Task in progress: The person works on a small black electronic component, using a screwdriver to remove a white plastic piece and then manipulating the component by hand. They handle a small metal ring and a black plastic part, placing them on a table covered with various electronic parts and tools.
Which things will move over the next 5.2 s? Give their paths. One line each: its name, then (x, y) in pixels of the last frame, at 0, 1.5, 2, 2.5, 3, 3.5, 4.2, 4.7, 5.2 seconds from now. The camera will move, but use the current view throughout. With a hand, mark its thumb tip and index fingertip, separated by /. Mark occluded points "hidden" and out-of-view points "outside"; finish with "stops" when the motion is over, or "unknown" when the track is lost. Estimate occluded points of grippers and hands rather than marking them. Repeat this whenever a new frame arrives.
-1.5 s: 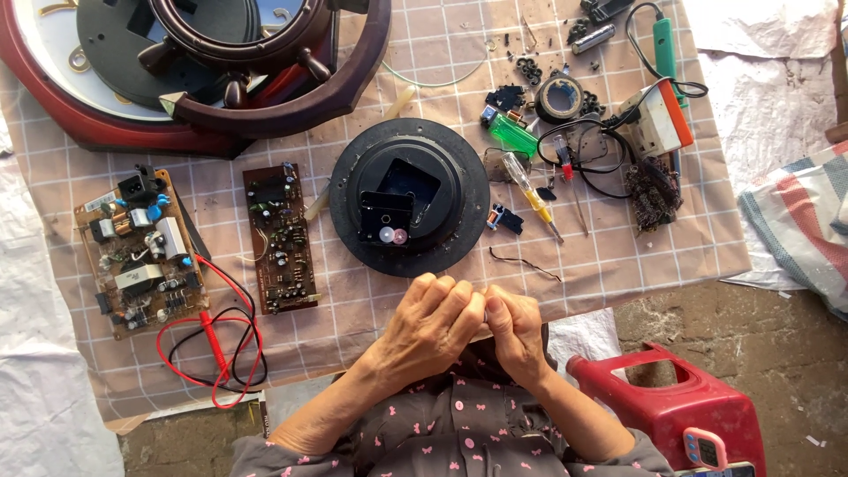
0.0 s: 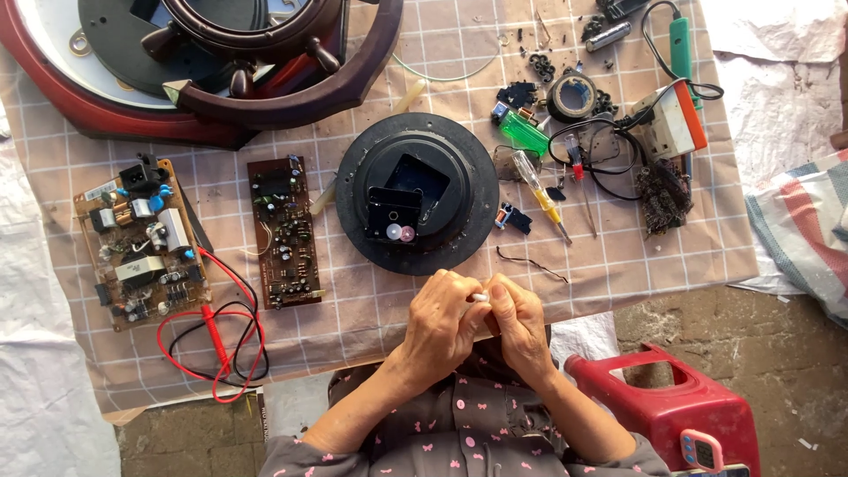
small black clock movement case with gears: (394, 216) (394, 216) (393, 223) (452, 236) (458, 245) (454, 244) (367, 229) (369, 227) (382, 227)
small white plastic gear: (478, 298) (564, 205) (563, 205) (560, 201) stops
left hand: (489, 306)/(481, 297) (368, 223)/(353, 200) (373, 231)/(366, 207) (437, 258)/(432, 239) (446, 265)/(442, 253) (443, 265)/(437, 254) (355, 255)/(350, 245) (356, 254)/(352, 243) (369, 255)/(365, 245)
right hand: (497, 281)/(491, 323) (580, 202)/(581, 203) (583, 202)/(584, 203) (496, 282)/(492, 269) (478, 281)/(470, 264) (517, 267)/(517, 250) (519, 235)/(528, 218) (570, 222)/(576, 215) (561, 203)/(569, 186)

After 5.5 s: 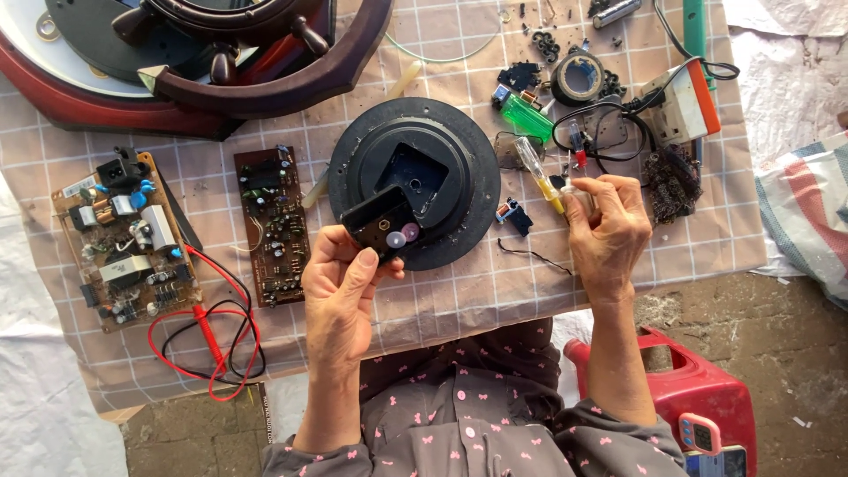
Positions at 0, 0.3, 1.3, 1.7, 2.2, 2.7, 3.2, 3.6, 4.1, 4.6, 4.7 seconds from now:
small black clock movement case with gears: (382, 223) (371, 221) (373, 222) (371, 222) (360, 208) (421, 185) (420, 187) (419, 184) (397, 201) (463, 233) (470, 237)
small white plastic gear: (568, 188) (570, 188) (573, 187) (590, 189) (595, 192) hidden hidden hidden hidden (611, 204) (606, 229)
left hand: (370, 251)/(364, 241) (359, 251)/(353, 237) (360, 251)/(354, 238) (358, 251)/(352, 238) (342, 231)/(340, 221) (394, 189)/(390, 180) (396, 176)/(393, 175) (382, 173)/(384, 173) (361, 202)/(362, 192) (433, 241)/(435, 214) (441, 242)/(442, 216)
right hand: (566, 189)/(575, 181) (570, 190)/(578, 185) (566, 188)/(571, 177) (587, 188)/(593, 183) (589, 191)/(595, 185) (589, 197)/(593, 189) (587, 199)/(594, 193) (588, 199)/(592, 193) (594, 194)/(597, 191) (619, 205)/(612, 213) (621, 231)/(620, 234)

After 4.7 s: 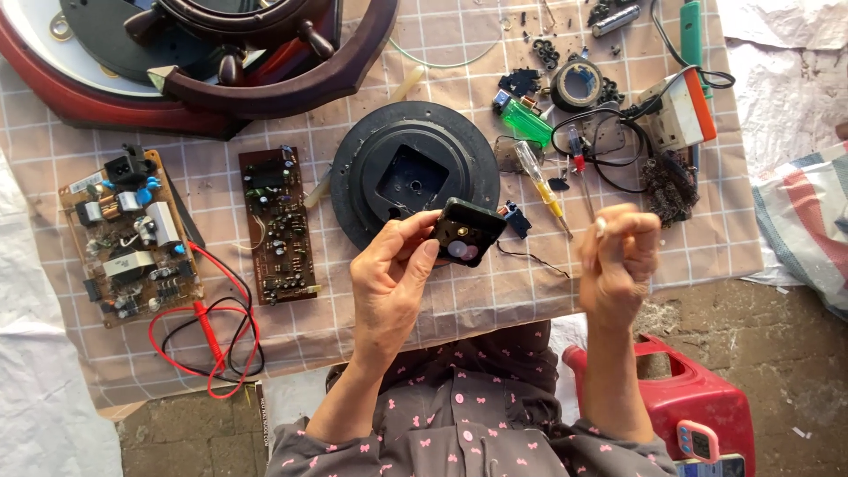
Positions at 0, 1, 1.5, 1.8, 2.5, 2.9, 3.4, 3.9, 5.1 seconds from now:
small black clock movement case with gears: (466, 232) (408, 203) (412, 179) (415, 181) (455, 209) (477, 234) (491, 243) (493, 247) (493, 255)
small white plastic gear: (600, 227) (594, 264) (595, 264) (589, 265) (545, 264) (507, 253) (503, 257) (499, 259) hidden
left hand: (438, 238)/(439, 212) (382, 212)/(377, 193) (380, 176)/(381, 167) (384, 174)/(383, 167) (429, 222)/(427, 199) (451, 246)/(451, 223) (468, 258)/(469, 237) (472, 262)/(473, 240) (475, 270)/(476, 248)
right hand: (615, 230)/(615, 233) (608, 261)/(611, 253) (610, 262)/(609, 257) (604, 263)/(603, 258) (560, 267)/(563, 265) (508, 259)/(513, 258) (504, 260)/(509, 261) (498, 264)/(506, 263) (501, 261)/(518, 254)

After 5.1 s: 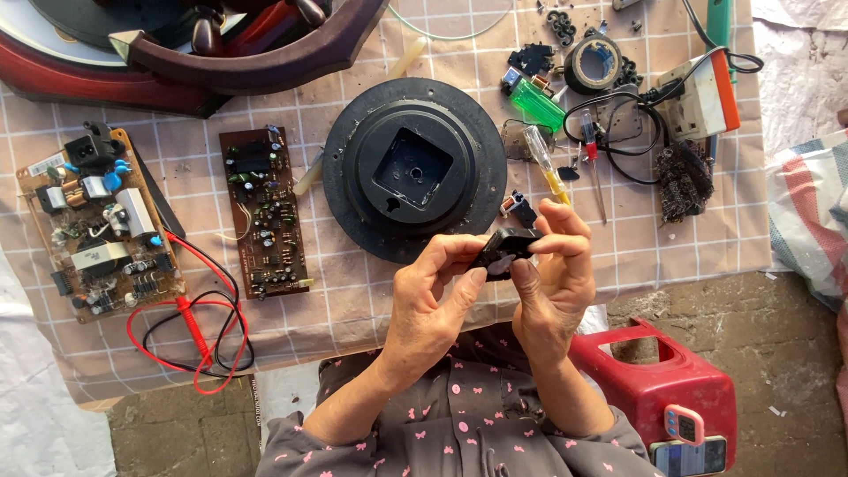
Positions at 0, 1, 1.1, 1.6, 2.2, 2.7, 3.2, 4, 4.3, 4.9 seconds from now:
small black clock movement case with gears: (505, 253) (502, 249) (505, 249) (493, 255) (413, 199) (374, 118) (372, 122) stops
small white plastic gear: hidden (499, 248) (500, 251) (510, 266) (594, 203) stops
left hand: (485, 269)/(486, 244) (475, 254)/(474, 220) (478, 255)/(477, 222) (470, 264)/(467, 228) (386, 219)/(380, 188) (347, 140)/(339, 110) stops
right hand: (513, 259)/(531, 251) (519, 254)/(528, 249) (508, 256)/(519, 248) (517, 269)/(528, 263) (597, 200)/(614, 200) (651, 88)/(658, 93) (571, 46)/(579, 33) (575, 40)/(586, 31) (608, 9)/outside (581, 34)/(595, 23)

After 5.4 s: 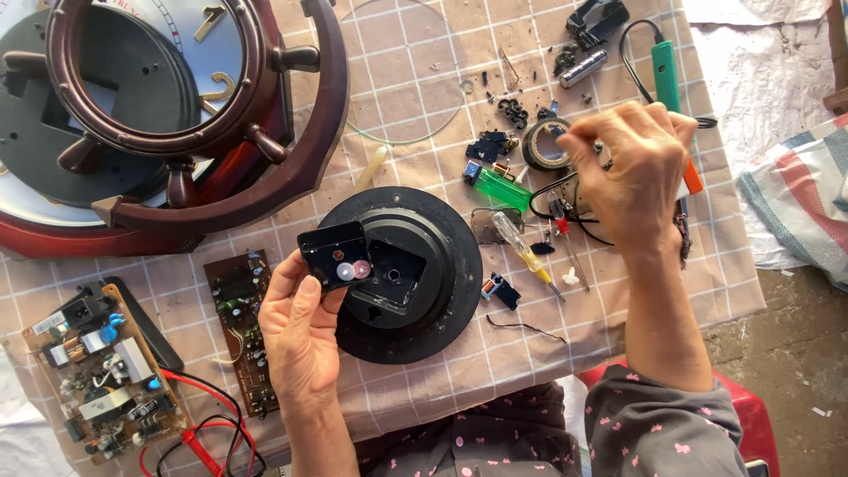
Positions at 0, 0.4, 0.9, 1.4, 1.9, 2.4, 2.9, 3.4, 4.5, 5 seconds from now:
small black clock movement case with gears: (335, 256) (335, 257) (333, 258) (333, 259) (333, 256) (331, 252) (332, 250) (333, 250) (330, 253) (298, 255)
roll of black tape: (549, 144) (548, 146) (538, 62) stops
small copper coil: (502, 170) (502, 170) (502, 170) (502, 170) (502, 170) (530, 142) (532, 141) (535, 139) (537, 150) (537, 150)
left hand: (313, 280)/(306, 251) (308, 280)/(306, 253) (310, 282)/(305, 253) (311, 282)/(305, 254) (305, 278)/(306, 252) (305, 275)/(304, 246) (306, 274)/(304, 246) (309, 274)/(305, 247) (305, 279)/(305, 254) (274, 285)/(272, 259)
right hand: (553, 136)/(569, 131) (541, 168)/(555, 167) (534, 86)/(552, 77) (568, 190)/(564, 157) (508, 169)/(514, 156) (532, 128)/(539, 130) (518, 161)/(535, 158) (514, 148)/(521, 132) (472, 356)/(477, 299) (470, 361)/(459, 327)

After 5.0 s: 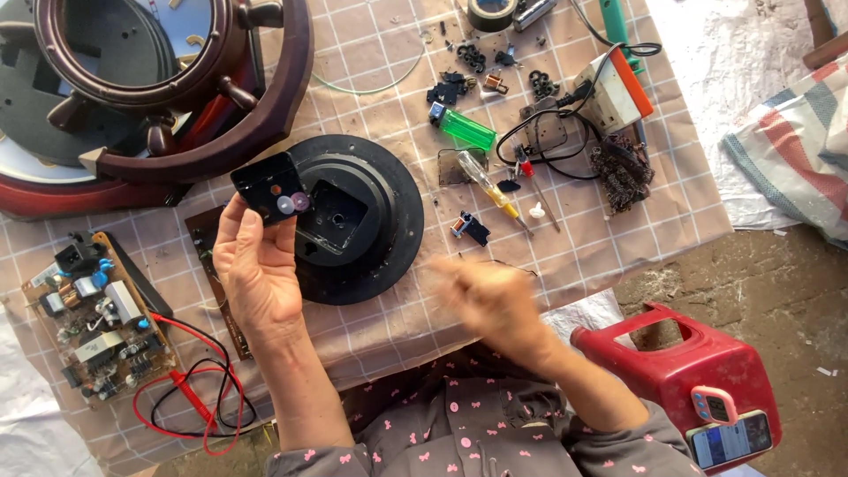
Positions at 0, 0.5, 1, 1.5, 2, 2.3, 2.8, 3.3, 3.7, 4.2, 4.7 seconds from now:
looped black power cord: (549, 140) (549, 140) (549, 140) (554, 135) (601, 147) (598, 151) (576, 148) stops
clear smoky plastic cover: (545, 126) (545, 126) (545, 126) (546, 133) (609, 127) (603, 132) (587, 134) (571, 142) stops
tester screwdriver with red band: (526, 168) (526, 168) (526, 168) (538, 158) (569, 174) stops
right hand: (442, 287)/(429, 254) (503, 195)/(506, 200) (520, 184)/(520, 102) (536, 165)/(532, 110) (601, 144)/(602, 98) (604, 134)/(594, 111) (619, 132)/(578, 118) (567, 84)/(549, 72) (562, 93)/(566, 88) (563, 68)/(565, 73) (542, 43)/(544, 46)

